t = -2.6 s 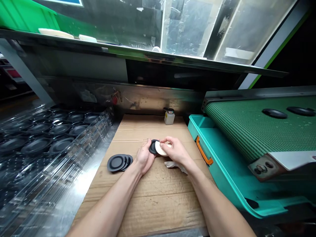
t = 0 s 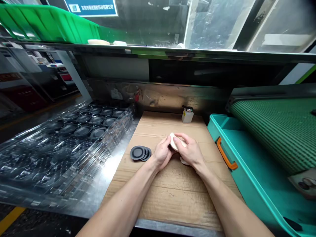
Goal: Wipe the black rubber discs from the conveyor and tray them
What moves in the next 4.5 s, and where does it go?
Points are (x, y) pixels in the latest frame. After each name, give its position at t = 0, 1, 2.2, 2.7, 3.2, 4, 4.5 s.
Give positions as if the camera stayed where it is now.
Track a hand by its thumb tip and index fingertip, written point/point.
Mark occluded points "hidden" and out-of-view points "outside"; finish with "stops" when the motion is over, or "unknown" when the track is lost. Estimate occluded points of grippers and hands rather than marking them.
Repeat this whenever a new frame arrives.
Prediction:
stack of black rubber discs: (141, 153) (139, 152) hidden hidden outside outside outside
white half-round sponge: (175, 142) (184, 141) (189, 143) stops
left hand: (173, 135)/(178, 135) (139, 145)/(141, 143) unknown
right hand: (177, 138)/(175, 134) (186, 139)/(186, 141) outside outside unknown

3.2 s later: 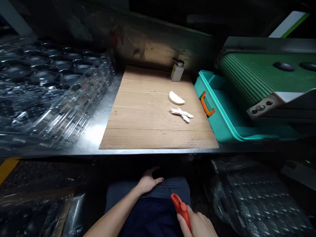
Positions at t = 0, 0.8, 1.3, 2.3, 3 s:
stack of black rubber discs: (158, 174) (152, 173) (153, 172) (160, 183) (155, 172)
red air blow gun: (238, 183) (167, 204) (167, 202) (186, 185) (173, 198)
left hand: (162, 179)/(160, 168) (151, 163)/(153, 167) (149, 162)/(152, 167) (163, 194)/(165, 171) (154, 165)/(154, 165)

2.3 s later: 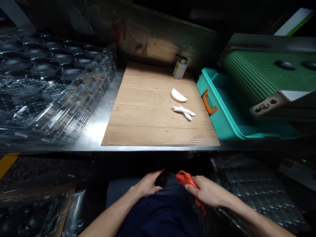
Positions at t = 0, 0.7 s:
stack of black rubber discs: (161, 180) (155, 169)
red air blow gun: (188, 181) (174, 194)
left hand: (163, 190)/(165, 168) (155, 162)/(154, 162)
right hand: (187, 184)/(194, 198) (177, 197)/(178, 199)

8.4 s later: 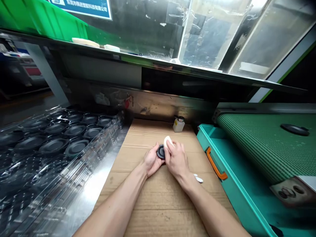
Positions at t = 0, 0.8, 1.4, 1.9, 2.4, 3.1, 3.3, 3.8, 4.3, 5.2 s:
white half-round sponge: (168, 143) (181, 149) (182, 149) (188, 153) stops
white cloth rag: (198, 178) (198, 178) (198, 178) (180, 153) (180, 119) (167, 135) (157, 146) (158, 151) (159, 152) hidden
left hand: (159, 143)/(167, 145) (156, 145)/(163, 143) (153, 143)/(161, 141) (155, 142)/(163, 141) (154, 142)/(161, 142) (154, 142)/(162, 141) (157, 143)/(163, 142) (158, 144)/(164, 145) stops
right hand: (164, 156)/(162, 146) (180, 153)/(182, 150) (184, 148)/(188, 142) (184, 155)/(179, 153) (183, 120)/(180, 120) (171, 136)/(169, 134) (160, 150)/(156, 148) (160, 150)/(158, 151) (159, 152)/(158, 152) (160, 152)/(159, 155)

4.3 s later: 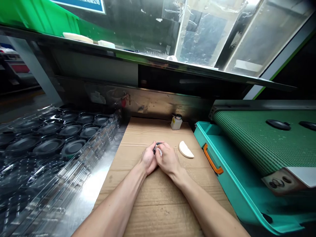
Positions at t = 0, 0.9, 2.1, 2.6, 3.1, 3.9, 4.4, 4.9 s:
white cloth rag: (157, 149) hidden (163, 147) (161, 145) (160, 144) (175, 143) (178, 165) (169, 154)
left hand: (157, 142)/(162, 143) (157, 142)/(162, 143) (157, 142)/(164, 142) (159, 142)/(165, 143) (157, 142)/(163, 141) (149, 140)/(157, 137) (149, 140)/(158, 138) (151, 141)/(159, 139)
right hand: (158, 148)/(157, 149) (159, 149)/(157, 152) (165, 148)/(163, 149) (162, 145)/(160, 147) (162, 147)/(159, 147) (175, 145)/(173, 147) (183, 150)/(187, 146) (168, 153)/(166, 154)

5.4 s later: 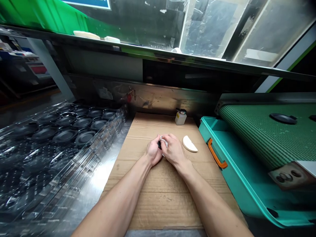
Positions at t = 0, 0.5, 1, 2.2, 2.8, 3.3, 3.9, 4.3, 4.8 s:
white half-round sponge: (189, 144) (189, 144) (189, 144) hidden (187, 141) (162, 140) (167, 135) (167, 134) (161, 141)
white cloth rag: (162, 142) (162, 158) (164, 160) (175, 147) (186, 169) stops
right hand: (163, 141)/(160, 140) (162, 143)/(161, 145) (163, 144)/(161, 147) (173, 141)/(173, 147) (184, 142)/(187, 136) (161, 145)/(159, 138) (168, 136)/(165, 134) (168, 136)/(168, 130) (162, 138)/(165, 136)

